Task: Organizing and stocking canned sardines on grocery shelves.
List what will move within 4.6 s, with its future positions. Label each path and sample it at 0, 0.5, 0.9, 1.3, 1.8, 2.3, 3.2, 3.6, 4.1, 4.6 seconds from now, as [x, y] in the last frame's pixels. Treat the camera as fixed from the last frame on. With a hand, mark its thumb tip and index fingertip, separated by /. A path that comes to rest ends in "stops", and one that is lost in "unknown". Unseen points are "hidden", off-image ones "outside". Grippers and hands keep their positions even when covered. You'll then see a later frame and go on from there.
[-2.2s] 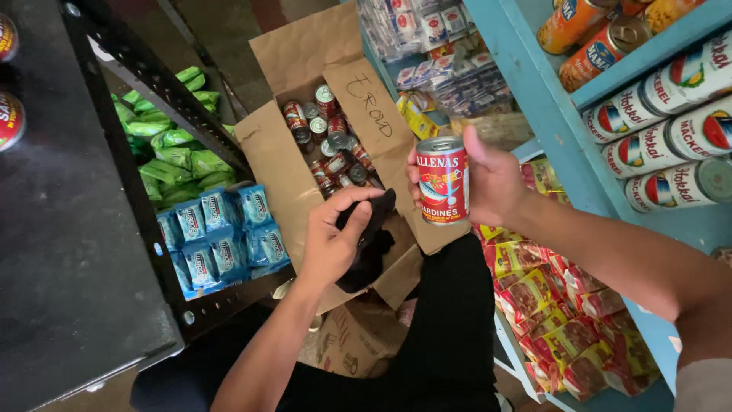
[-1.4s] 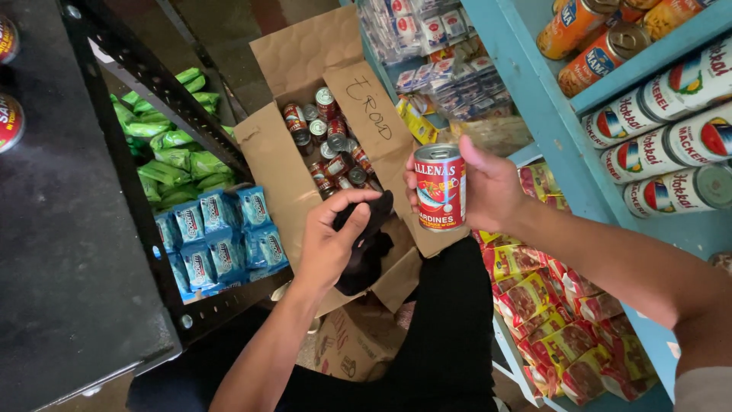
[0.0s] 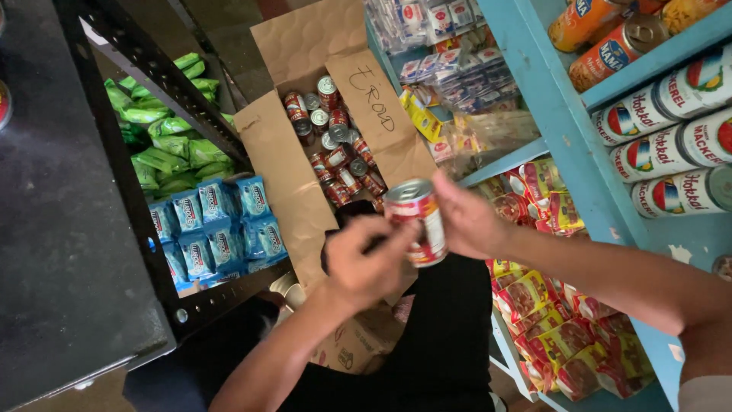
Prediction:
red Sallenas sardine can: [416, 223] [427, 222] [418, 214] [427, 211] [428, 203] [422, 203] [433, 188] [434, 183] [431, 205] [428, 205]
black cloth: [352, 223] [329, 247] [329, 250] [337, 248] [348, 248] [308, 256] [375, 221] [359, 216] [335, 230] [327, 235]
left hand: [403, 233]/[416, 225] [413, 232]/[414, 234] [416, 247]/[431, 234] [324, 179]/[320, 161] [346, 196]/[339, 180] [379, 219]/[379, 215] [385, 220]/[384, 190] [395, 230]/[392, 216] [407, 243]/[405, 241] [414, 252]/[401, 239]
right hand: [440, 172]/[391, 205] [430, 181]/[402, 203] [421, 177]/[394, 211] [432, 157]/[388, 189] [441, 153]/[389, 177] [434, 155]/[390, 174] [455, 137]/[401, 156] [456, 131]/[402, 154] [446, 150]/[391, 176] [445, 151]/[392, 176]

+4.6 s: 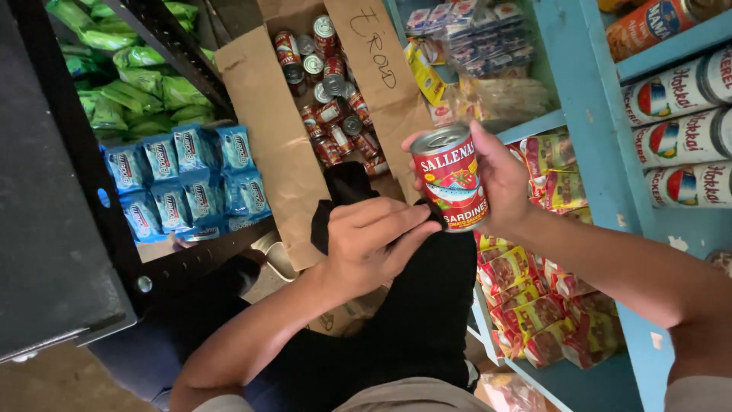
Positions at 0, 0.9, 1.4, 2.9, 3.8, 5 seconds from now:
red Sallenas sardine can: [451, 179] [446, 180] [442, 180] [448, 211] [449, 179] [439, 197]
black cloth: [342, 200] [345, 195] [341, 200] [322, 243] [357, 214] [321, 218]
left hand: [434, 227]/[423, 211] [436, 227]/[423, 217] [437, 226]/[421, 216] [433, 218]/[430, 212] [449, 226]/[470, 218] [400, 196]/[400, 195]
right hand: [479, 120]/[414, 143] [474, 126]/[413, 142] [470, 128]/[416, 140] [440, 168]/[422, 187] [473, 136]/[429, 154] [437, 173]/[418, 163]

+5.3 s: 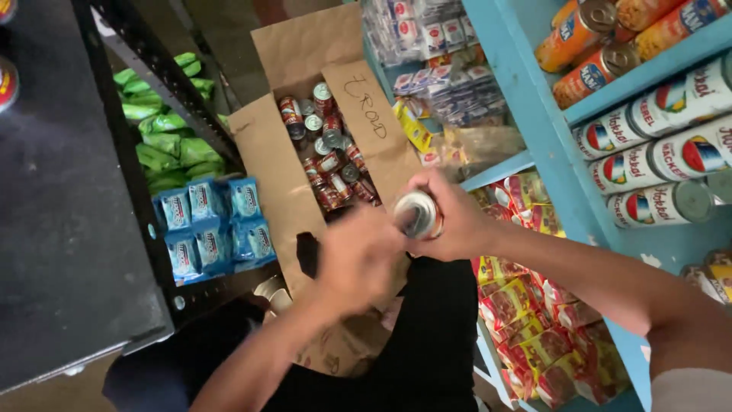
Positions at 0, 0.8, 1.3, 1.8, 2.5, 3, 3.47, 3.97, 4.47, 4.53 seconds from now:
red Sallenas sardine can: [419, 216] [424, 229] [423, 226] [420, 216] [419, 218] [414, 221] [411, 228] [405, 236] [407, 176] [406, 158]
black cloth: [310, 252] [349, 240] [342, 229] [341, 236] [343, 233] [328, 244] [322, 251] [357, 240] [393, 107] [400, 83]
left hand: [381, 228]/[390, 221] [414, 260]/[431, 228] [402, 244]/[417, 215] [393, 252]/[414, 215] [402, 252]/[425, 222] [386, 237]/[402, 213] [393, 253]/[415, 231] [364, 213]/[372, 204] [429, 199]/[382, 136] [434, 188]/[392, 120]
right hand: [403, 246]/[407, 190] [414, 248]/[416, 208] [412, 231]/[413, 203] [407, 235]/[415, 195] [406, 240]/[414, 199] [403, 242]/[406, 203] [403, 245]/[409, 204] [400, 268]/[387, 218] [400, 173]/[402, 147] [410, 145]/[409, 128]

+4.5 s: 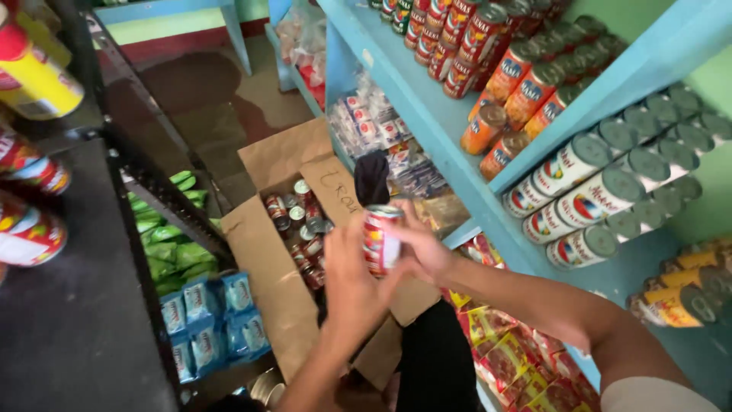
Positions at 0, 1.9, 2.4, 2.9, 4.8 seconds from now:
black cloth: [372, 179] hidden hidden [364, 255] [320, 394]

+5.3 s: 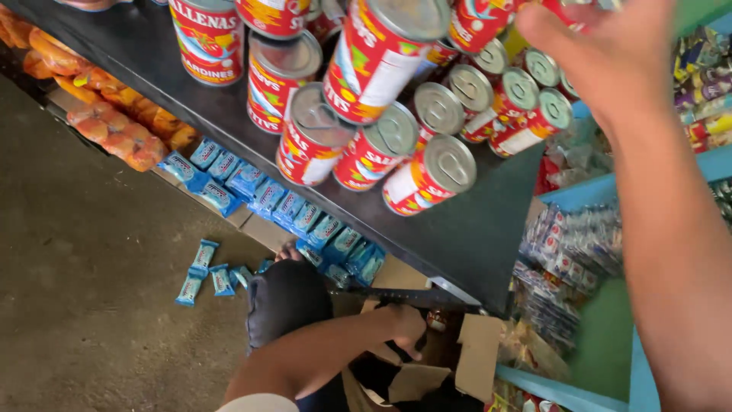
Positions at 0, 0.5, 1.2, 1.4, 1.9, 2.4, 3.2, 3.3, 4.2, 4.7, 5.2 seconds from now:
black cloth: [383, 364] [371, 363] [562, 329] [565, 329] [503, 308] [479, 298] [451, 311] [466, 315] [496, 307] [479, 303] [460, 296]
red Sallenas sardine can: [483, 19] [599, 145] outside outside [725, 307] [576, 312] hidden hidden [547, 372] [545, 371] [537, 374]
left hand: [416, 361]/[402, 336] [447, 348]/[452, 335] [589, 362]/[585, 313] [593, 350]/[586, 306] [609, 362]/[599, 313] [591, 347]/[562, 342] [550, 390]/[553, 367] [548, 404]/[558, 383] [538, 382]/[547, 361] [544, 396]/[550, 372] [556, 378]/[561, 355]

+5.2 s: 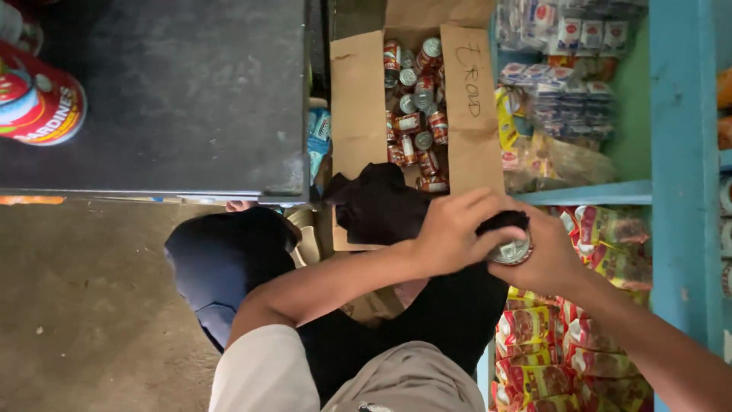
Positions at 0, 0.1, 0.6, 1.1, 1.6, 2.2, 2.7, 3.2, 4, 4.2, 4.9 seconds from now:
black cloth: [380, 206] [380, 209] [391, 210] [398, 207] [398, 183] [395, 202] [398, 216] [395, 208] [393, 205] [397, 210] [398, 212]
red Sallenas sardine can: [510, 244] [520, 235] [522, 247] [525, 237] [547, 213] [508, 264] [528, 246] [529, 261] [529, 243] [526, 238] [534, 246]
left hand: [521, 246]/[520, 218] [521, 254]/[514, 228] [521, 260]/[527, 239] [503, 251]/[519, 242] [483, 180]/[484, 164] [513, 243]/[524, 236] [516, 265]/[525, 261] [518, 262]/[528, 253] [519, 247]/[524, 243] [524, 253]/[529, 242] [522, 254]/[528, 248]
right hand: [492, 262]/[500, 223] [499, 257]/[506, 214] [497, 264]/[507, 228] [505, 252]/[513, 218] [547, 183]/[536, 173] [518, 208]/[493, 221] [549, 206]/[509, 213] [533, 215]/[507, 220] [549, 200]/[514, 208] [555, 206]/[506, 214] [557, 202]/[514, 213]

